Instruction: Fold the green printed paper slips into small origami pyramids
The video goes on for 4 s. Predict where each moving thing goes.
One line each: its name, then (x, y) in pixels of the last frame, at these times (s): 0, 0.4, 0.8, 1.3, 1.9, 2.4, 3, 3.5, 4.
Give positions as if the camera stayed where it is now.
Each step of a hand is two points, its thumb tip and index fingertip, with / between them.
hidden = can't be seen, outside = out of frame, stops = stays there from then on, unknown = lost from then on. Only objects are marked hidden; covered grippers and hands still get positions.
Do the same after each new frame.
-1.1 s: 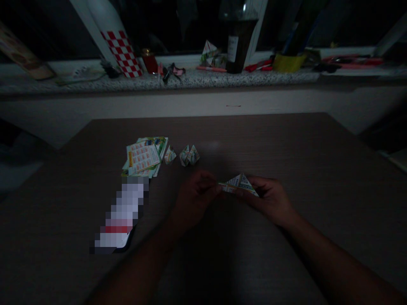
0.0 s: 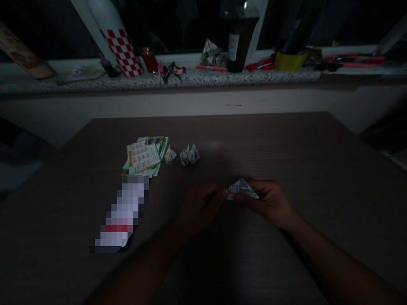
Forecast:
folded green printed paper slip: (242, 189) (240, 191) (241, 191) (237, 189) (227, 180) stops
left hand: (227, 192)/(225, 206) (227, 196)/(217, 212) (226, 195)/(216, 215) (225, 192)/(221, 214) (213, 180)/(211, 205) (222, 188)/(214, 186) (223, 184)/(216, 186) (221, 188)/(219, 180) (224, 191)/(222, 183)
right hand: (236, 197)/(239, 203) (235, 199)/(237, 205) (236, 200)/(238, 205) (235, 198)/(231, 188) (242, 192)/(240, 181) (242, 188)/(240, 181) (241, 186)/(239, 176) (241, 186)/(239, 176) (240, 189)/(237, 180)

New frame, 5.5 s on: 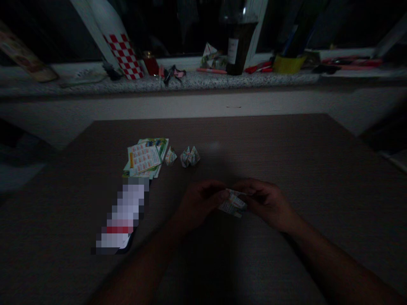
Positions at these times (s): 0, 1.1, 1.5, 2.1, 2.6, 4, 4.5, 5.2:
folded green printed paper slip: (233, 202) (233, 193) (230, 200) (228, 200) (234, 200) (231, 200) (235, 197) (233, 193)
left hand: (229, 195)/(228, 192) (227, 193)/(223, 194) (231, 199)/(230, 189) (225, 192)/(225, 195) (228, 198)/(227, 199) (224, 195)/(221, 195) (228, 199)/(227, 198) (226, 196)/(222, 198)
right hand: (239, 197)/(232, 192) (240, 194)/(242, 195) (237, 201)/(237, 197) (236, 200)/(236, 195) (236, 199)/(236, 189) (238, 195)/(234, 190) (238, 193)/(235, 192) (238, 192)/(239, 197)

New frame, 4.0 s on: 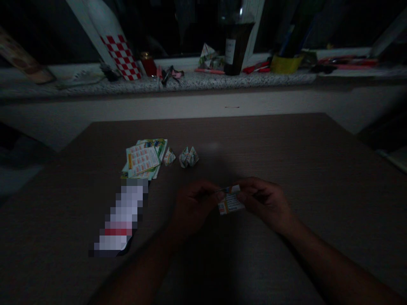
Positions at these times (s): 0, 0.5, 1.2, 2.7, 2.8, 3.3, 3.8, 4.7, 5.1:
folded green printed paper slip: (230, 200) (233, 197) (232, 193) (227, 193) (227, 191) (227, 191) (224, 186) (232, 199) (230, 208)
left hand: (223, 195)/(220, 195) (227, 199)/(226, 198) (225, 196)/(221, 198) (228, 198)/(220, 202) (230, 199)/(223, 198) (231, 199)/(227, 197) (226, 195)/(217, 180) (227, 201)/(228, 202) (228, 203)/(227, 205)
right hand: (237, 195)/(233, 190) (237, 193)/(234, 192) (237, 192)/(238, 197) (233, 198)/(230, 198) (234, 197)/(231, 197) (233, 200)/(235, 200) (236, 200)/(232, 193) (238, 202)/(238, 200) (239, 206)/(237, 207)

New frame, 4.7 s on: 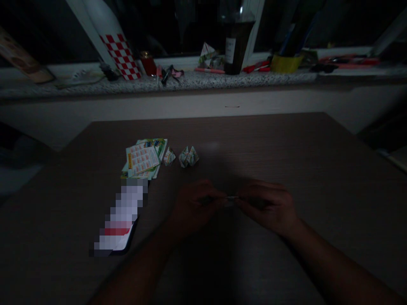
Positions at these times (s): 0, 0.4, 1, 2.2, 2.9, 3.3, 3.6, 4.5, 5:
folded green printed paper slip: (231, 199) (229, 207) (227, 212) (227, 197) (232, 194) (233, 196) (229, 200) (227, 204) (224, 200)
left hand: (227, 201)/(228, 202) (228, 203)/(227, 205) (224, 209)/(227, 211) (219, 192)/(220, 196) (217, 198)/(223, 186) (222, 198)/(224, 196) (224, 202)/(226, 198) (221, 194)/(219, 198) (219, 187)/(215, 192)
right hand: (238, 202)/(238, 200) (239, 206)/(237, 206) (235, 215)/(233, 218) (236, 194)/(232, 195) (239, 192)/(238, 195) (239, 184)/(235, 191) (236, 202)/(234, 200) (235, 199)/(233, 201) (233, 205)/(231, 207)

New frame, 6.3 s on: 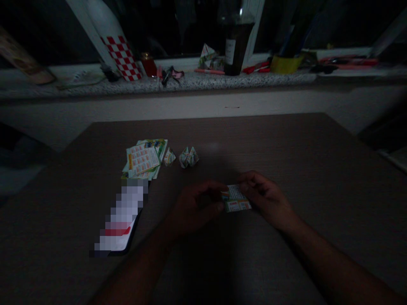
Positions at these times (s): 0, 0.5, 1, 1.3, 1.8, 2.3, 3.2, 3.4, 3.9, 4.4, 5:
folded green printed paper slip: (237, 198) (230, 189) (230, 191) (230, 191) (230, 191) (229, 191) (231, 184) (234, 184) (226, 198) (225, 204) (224, 205)
left hand: (224, 205)/(226, 191) (221, 198)/(220, 185) (225, 204)/(224, 189) (225, 204)/(225, 191) (225, 203)/(224, 191) (225, 201)/(222, 191) (224, 201)/(228, 188) (226, 202)/(232, 188) (218, 182)/(218, 185) (216, 182)/(213, 196) (212, 181)/(209, 197)
right hand: (241, 185)/(237, 186) (239, 198)/(234, 184) (240, 197)/(235, 185) (239, 197)/(234, 186) (236, 204)/(233, 183) (233, 207)/(231, 184) (235, 200)/(234, 175) (237, 193)/(236, 173) (229, 208)/(226, 185) (226, 211)/(224, 190) (223, 211)/(221, 192)

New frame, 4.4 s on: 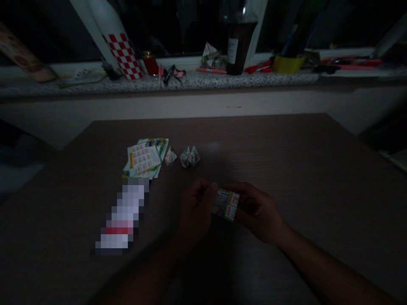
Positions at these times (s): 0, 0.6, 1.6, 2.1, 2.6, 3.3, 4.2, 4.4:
folded green printed paper slip: (226, 204) (225, 205) (231, 191) (231, 189) (230, 192) (232, 194) (230, 201) (229, 203)
left hand: (217, 182)/(214, 196) (214, 181)/(210, 197) (224, 194)/(217, 179) (229, 202)/(232, 200) (226, 197)/(227, 195) (231, 212)/(237, 214) (218, 185)/(219, 197) (218, 184)/(218, 203)
right hand: (228, 211)/(226, 190) (224, 211)/(223, 192) (234, 195)/(232, 181) (232, 194)/(231, 181) (232, 195)/(230, 185) (230, 200)/(229, 189) (231, 209)/(226, 188) (230, 208)/(224, 189)

